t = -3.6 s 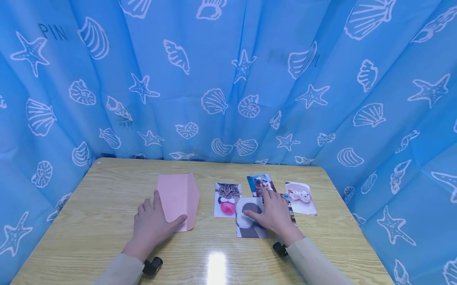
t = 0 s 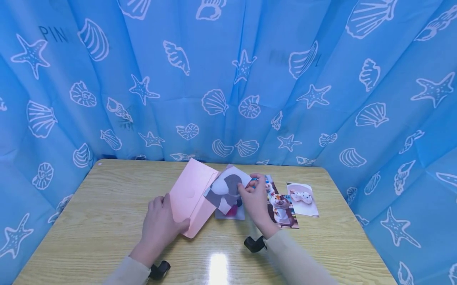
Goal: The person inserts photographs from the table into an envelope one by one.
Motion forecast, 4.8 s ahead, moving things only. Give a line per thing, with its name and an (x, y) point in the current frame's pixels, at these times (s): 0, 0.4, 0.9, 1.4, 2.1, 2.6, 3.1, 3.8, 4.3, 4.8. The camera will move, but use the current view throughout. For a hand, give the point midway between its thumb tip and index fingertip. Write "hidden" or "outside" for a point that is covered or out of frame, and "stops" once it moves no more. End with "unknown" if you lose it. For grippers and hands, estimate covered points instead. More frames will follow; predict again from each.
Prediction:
gray and white photo: (227, 190) (221, 194) (217, 198) (212, 200) (209, 197) (206, 197) (204, 197) (200, 197) stops
right hand: (249, 179) (241, 184) (235, 185) (230, 184) (227, 183) (217, 185) (216, 185) (252, 187) (272, 192) (285, 196)

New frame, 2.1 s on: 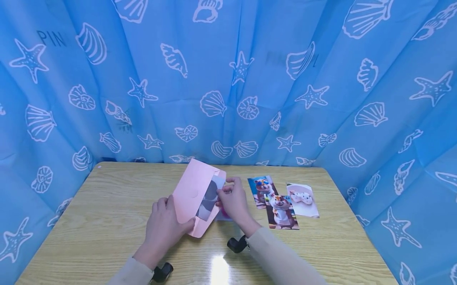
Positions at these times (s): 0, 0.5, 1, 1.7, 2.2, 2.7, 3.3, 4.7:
gray and white photo: (208, 199) (205, 198) (203, 199) (199, 199) (197, 199) (197, 199) (197, 199) hidden
right hand: (226, 185) (217, 186) (215, 187) (251, 188) (272, 193) (285, 196) (290, 201) (288, 205)

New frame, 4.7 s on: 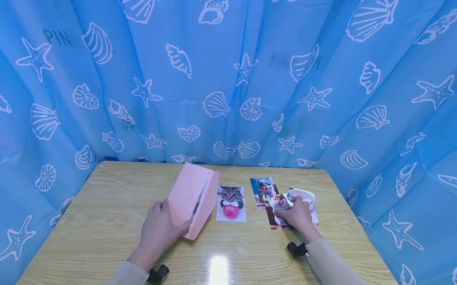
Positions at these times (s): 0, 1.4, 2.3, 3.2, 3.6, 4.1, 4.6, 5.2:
orange and white hamster photo: (281, 211) (253, 191) (244, 180) (227, 187) (219, 194) (212, 196) (210, 199) (208, 201)
right hand: (290, 206) (269, 187) (261, 178) (242, 183) (234, 190) (227, 189) (223, 193) (217, 195)

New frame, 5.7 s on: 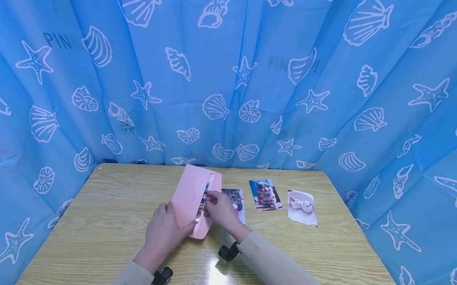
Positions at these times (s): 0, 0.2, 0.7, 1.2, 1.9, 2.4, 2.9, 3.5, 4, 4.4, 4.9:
pink envelope: (196, 200) (195, 201) (190, 202) (187, 204) stops
orange and white hamster photo: (203, 203) (202, 203) (197, 203) (193, 204) stops
left hand: (186, 214) (185, 214) (180, 215) (178, 219) stops
right hand: (210, 198) (210, 198) (227, 192) (286, 191) (310, 198) (315, 209) (314, 209) (314, 209) (314, 208) (314, 207) (316, 203)

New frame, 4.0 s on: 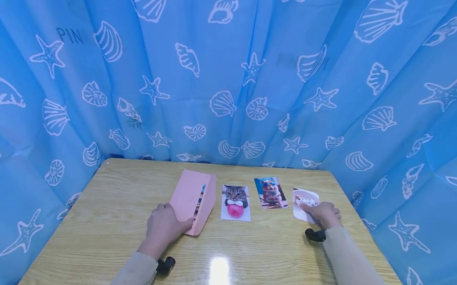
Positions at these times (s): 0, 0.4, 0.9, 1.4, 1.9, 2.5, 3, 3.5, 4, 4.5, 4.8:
pink envelope: (192, 201) (192, 200) (193, 202) (195, 199) (198, 198) (201, 197) stops
orange and white hamster photo: (199, 202) (200, 201) (200, 202) (202, 200) (204, 200) (207, 199) (209, 199) (211, 200) (207, 209) hidden hidden
white kitten photo: (306, 205) (306, 205) (305, 203) (307, 196) (288, 186) (267, 179) (251, 179) (238, 182) (230, 189) (225, 195) (223, 196)
left hand: (184, 216) (184, 216) (185, 216) (187, 213) (188, 210) (192, 210) (194, 210) (195, 210) stops
right hand: (320, 208) (320, 206) (322, 202) (323, 196) (303, 186) (283, 181) (265, 181) (252, 184) (245, 189) (239, 195) (236, 194)

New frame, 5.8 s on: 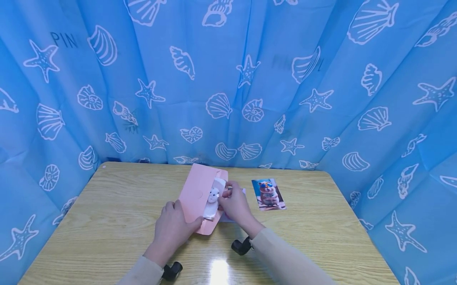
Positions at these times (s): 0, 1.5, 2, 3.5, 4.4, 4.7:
pink envelope: (201, 198) (202, 198) (200, 199) (194, 205) stops
white kitten photo: (214, 199) (211, 198) (208, 199) (202, 204) stops
left hand: (194, 212) (194, 212) (192, 214) (187, 220) stops
right hand: (227, 190) (218, 191) (231, 185) (278, 196) stops

